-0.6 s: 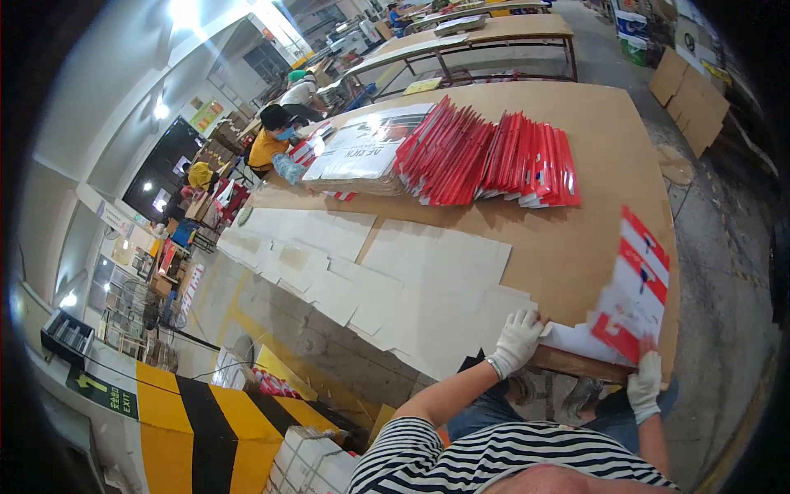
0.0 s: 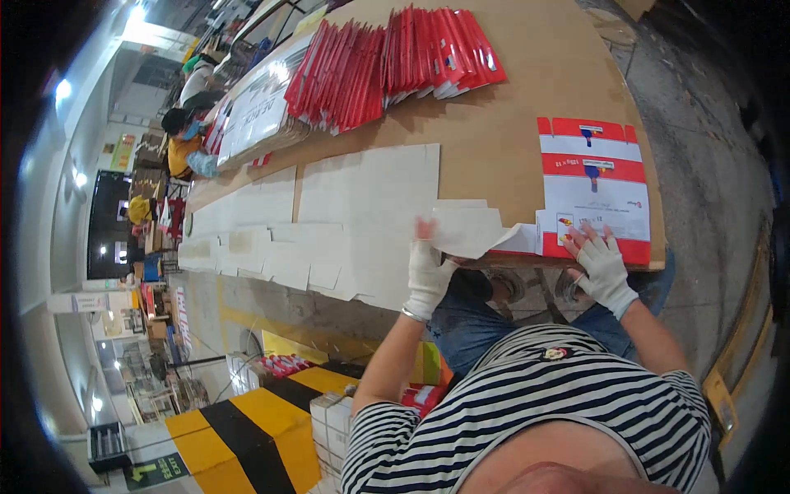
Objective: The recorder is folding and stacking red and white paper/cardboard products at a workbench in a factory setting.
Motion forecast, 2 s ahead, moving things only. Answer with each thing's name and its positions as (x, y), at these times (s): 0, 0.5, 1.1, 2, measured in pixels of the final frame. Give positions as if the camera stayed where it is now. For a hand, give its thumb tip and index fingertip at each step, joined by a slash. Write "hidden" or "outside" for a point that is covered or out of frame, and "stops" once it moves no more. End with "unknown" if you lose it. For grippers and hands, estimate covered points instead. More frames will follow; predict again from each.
left hand: (468, 260)/(442, 219) (500, 233)/(491, 205) (527, 257)/(531, 222) (520, 253)/(514, 226)
right hand: (575, 274)/(568, 241) (581, 269)/(569, 244) (575, 266)/(559, 246) (561, 267)/(554, 254)

